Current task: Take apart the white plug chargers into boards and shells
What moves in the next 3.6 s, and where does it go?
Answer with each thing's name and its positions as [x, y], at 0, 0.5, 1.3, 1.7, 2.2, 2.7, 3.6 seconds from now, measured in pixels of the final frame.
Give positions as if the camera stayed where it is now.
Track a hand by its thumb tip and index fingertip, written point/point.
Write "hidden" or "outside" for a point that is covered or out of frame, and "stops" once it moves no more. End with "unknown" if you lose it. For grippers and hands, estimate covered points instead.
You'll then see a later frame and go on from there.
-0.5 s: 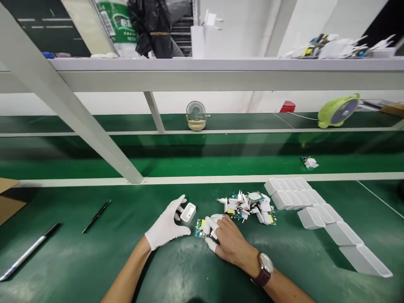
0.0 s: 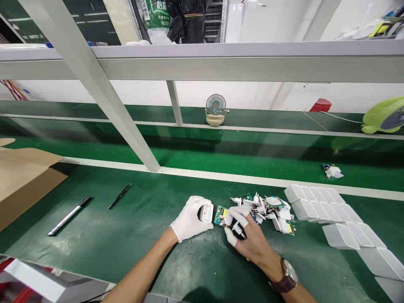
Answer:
white charger shell: [206, 213] [215, 214] [217, 216] [218, 215] [220, 215] [217, 209] [219, 207]
circuit board with white plug cap: [223, 217] [226, 217] [227, 218] [227, 218] [228, 218] [218, 204] [214, 199]
circuit board with white plug cap: [333, 172] [333, 172] [333, 172] [333, 172] [333, 172] [333, 172] [241, 157]
left hand: [210, 226]/[211, 204] [212, 218]/[219, 202] [216, 220]/[222, 205] [217, 220]/[222, 206] [217, 221]/[224, 206] [213, 217]/[218, 209] [259, 173]/[256, 164]
right hand: [232, 228]/[230, 212] [235, 228]/[231, 211] [234, 228]/[228, 212] [234, 229]/[227, 214] [233, 229]/[227, 216] [227, 231]/[229, 207] [318, 258]/[328, 232]

